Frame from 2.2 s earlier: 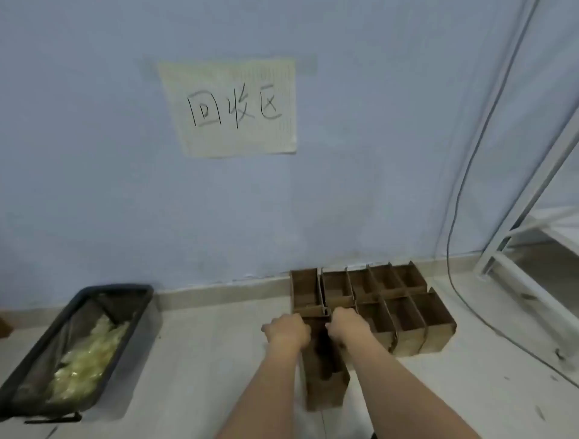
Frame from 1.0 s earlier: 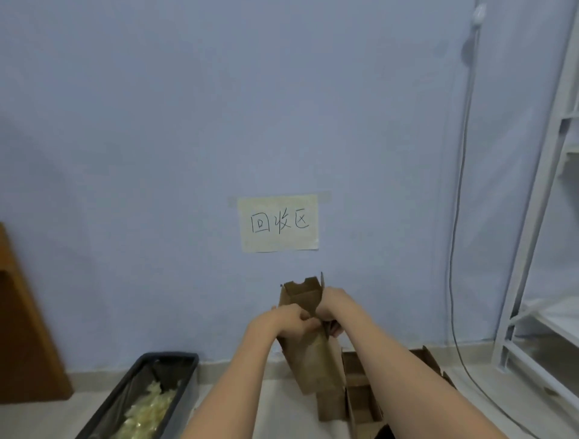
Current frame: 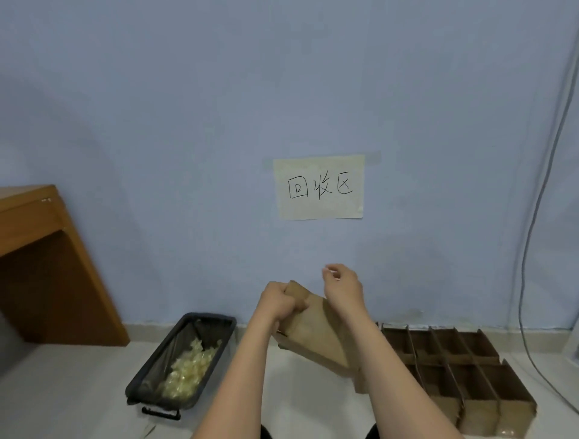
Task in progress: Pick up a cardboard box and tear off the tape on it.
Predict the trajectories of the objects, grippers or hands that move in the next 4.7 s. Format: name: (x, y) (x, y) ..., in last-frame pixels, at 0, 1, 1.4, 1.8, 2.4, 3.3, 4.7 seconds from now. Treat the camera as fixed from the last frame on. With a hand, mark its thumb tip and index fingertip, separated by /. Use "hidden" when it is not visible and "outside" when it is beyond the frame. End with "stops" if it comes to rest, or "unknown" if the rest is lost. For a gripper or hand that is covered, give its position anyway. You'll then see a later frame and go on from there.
small brown cardboard box: (316, 329) (304, 276) (301, 278) (300, 278) (296, 281) (303, 282) (301, 281)
left hand: (307, 305)/(303, 303) (302, 269)/(296, 268) (302, 270)/(294, 267) (299, 271)/(292, 270) stops
right hand: (325, 269)/(324, 269) (331, 270)/(337, 250) (333, 269)/(336, 253) (336, 268)/(338, 251) (333, 273)/(343, 253) (339, 270)/(347, 252) (328, 271)/(339, 256)

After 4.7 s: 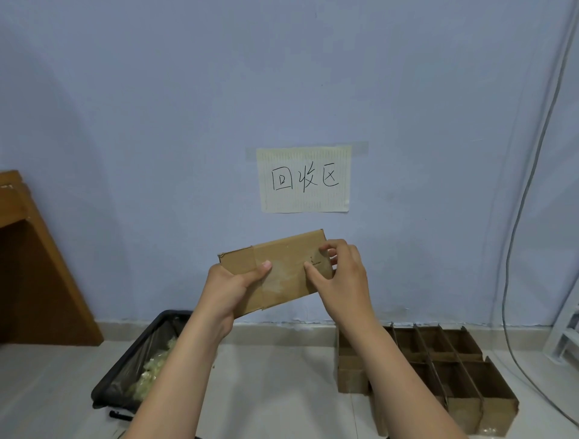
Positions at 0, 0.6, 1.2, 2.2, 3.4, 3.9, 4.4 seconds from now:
small brown cardboard box: (276, 272) (275, 278) (272, 283) (270, 279) (265, 274) stops
left hand: (273, 263)/(266, 262) (276, 267)/(267, 273) (278, 270)/(271, 272) (269, 267)/(260, 269) (264, 264)/(255, 264) stops
right hand: (308, 262)/(320, 246) (328, 261)/(332, 255) (315, 269)/(313, 275) (295, 277)/(320, 254) (299, 277)/(309, 254) (317, 274)/(314, 258) (299, 273)/(304, 271)

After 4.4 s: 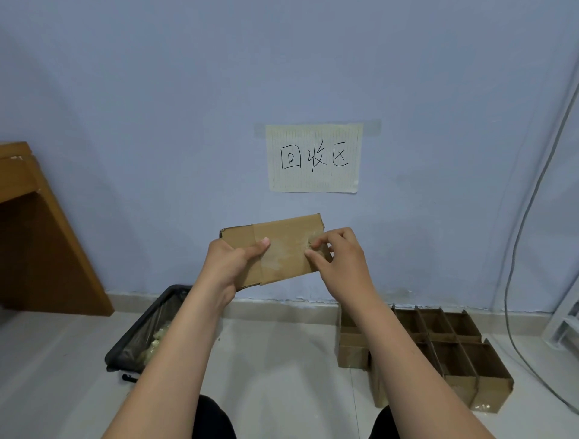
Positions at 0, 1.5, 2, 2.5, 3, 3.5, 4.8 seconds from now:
small brown cardboard box: (274, 251) (271, 262) (275, 283) (271, 299) (288, 306) (300, 310) (290, 319)
clear packing tape: (317, 244) (311, 252) (316, 258) (316, 262) (319, 254) (331, 264) (314, 280)
left hand: (272, 241)/(263, 240) (266, 252)/(249, 260) (265, 257)/(230, 250) (296, 305)/(302, 245) (299, 306)/(307, 247) (310, 306)/(315, 259) (294, 314)/(303, 277)
right hand: (308, 249)/(312, 248) (321, 238)/(321, 247) (321, 250)/(324, 260) (319, 247)/(322, 260) (328, 243)/(328, 244) (343, 249)/(335, 241) (311, 281)/(312, 281)

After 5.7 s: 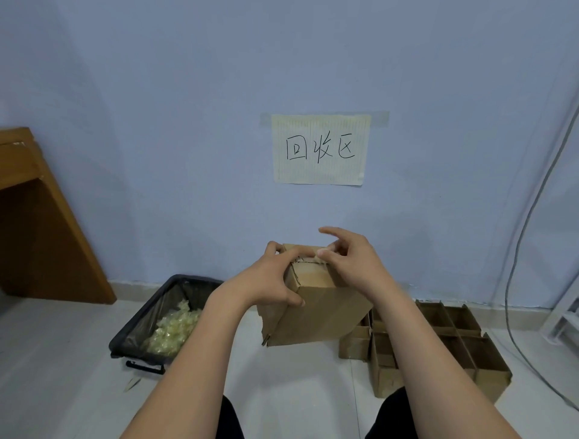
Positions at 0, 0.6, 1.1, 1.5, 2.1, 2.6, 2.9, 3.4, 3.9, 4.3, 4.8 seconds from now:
small brown cardboard box: (310, 297) (303, 300) (302, 306) (299, 307) (291, 310) (298, 317) (309, 319) (318, 314) (302, 325) (306, 326) (290, 318)
clear packing tape: (319, 256) (318, 263) (319, 266) (320, 276) (315, 285) (314, 286) (310, 278) (328, 257) (325, 277) (325, 282) (325, 261)
left hand: (302, 301)/(317, 251) (290, 304)/(303, 258) (295, 304)/(305, 258) (292, 306)/(305, 259) (278, 308)/(296, 269) (281, 313)/(299, 271) (295, 320)/(298, 258) (305, 321)/(299, 261) (287, 331)/(288, 272) (286, 332)/(294, 271) (268, 328)/(274, 268)
right hand: (318, 248)/(315, 238) (317, 256)/(312, 268) (315, 261)/(317, 261) (316, 281)/(323, 270) (314, 286)/(317, 281) (313, 287)/(317, 284) (306, 283)/(312, 277) (322, 256)/(322, 249) (323, 281)/(323, 279) (319, 283)/(315, 273) (319, 261)/(325, 274)

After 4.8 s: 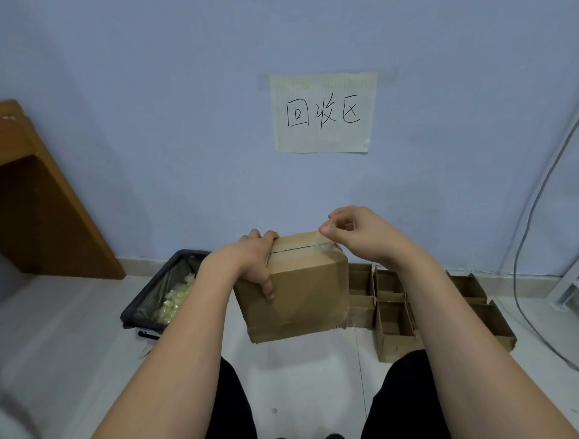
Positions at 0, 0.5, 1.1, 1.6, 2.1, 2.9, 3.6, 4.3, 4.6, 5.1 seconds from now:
small brown cardboard box: (293, 287) (298, 289) (301, 287) (302, 289) (291, 282) (291, 284) (290, 277) (294, 269) (284, 269) (275, 266)
clear packing tape: (328, 229) (326, 238) (312, 245) (314, 239) (327, 224) (337, 222) (322, 223) stops
left hand: (271, 297)/(277, 238) (277, 298)/(284, 239) (295, 290)/(302, 227) (302, 289)/(300, 234) (282, 290)/(293, 227) (276, 292)/(285, 231) (279, 288)/(282, 228) (279, 285)/(279, 220) (273, 282)/(270, 220) (265, 278)/(259, 220)
right hand: (322, 229)/(328, 242) (320, 241)/(311, 229) (308, 247)/(309, 243) (312, 232)/(311, 230) (322, 216)/(328, 217) (323, 227)/(321, 211) (320, 234)/(318, 214) (315, 226)/(315, 209) (306, 227)/(323, 239) (317, 229)/(318, 200)

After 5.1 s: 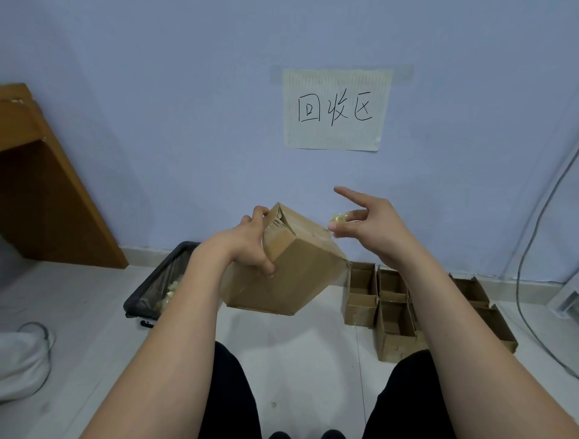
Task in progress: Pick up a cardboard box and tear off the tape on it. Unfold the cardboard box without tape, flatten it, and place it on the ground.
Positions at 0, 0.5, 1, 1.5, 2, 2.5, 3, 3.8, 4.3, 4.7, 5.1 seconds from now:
small brown cardboard box: (283, 262) (230, 235) (144, 254) (133, 257) (134, 256) (167, 241) (279, 251) (291, 241) (291, 242) (300, 260) (312, 231)
clear packing tape: (338, 219) (275, 214) (208, 263) (190, 290) hidden hidden hidden hidden hidden hidden hidden
left hand: (273, 273)/(269, 215) (236, 240)/(204, 194) (171, 253)/(119, 223) (162, 255)/(108, 228) (163, 254)/(111, 225) (195, 238)/(143, 208) (298, 234)/(241, 207) (306, 222)/(250, 198) (294, 222)/(271, 204) (274, 237)/(264, 205) (274, 247)/(255, 212)
right hand: (329, 226)/(331, 197) (273, 213)/(272, 216) (208, 265)/(214, 255) (194, 295)/(190, 299) (191, 296)/(195, 291) (235, 235)/(229, 232) (319, 227)/(322, 220) (310, 222)/(311, 232) (292, 219)/(304, 221) (319, 245)/(308, 240) (311, 256)/(301, 218)

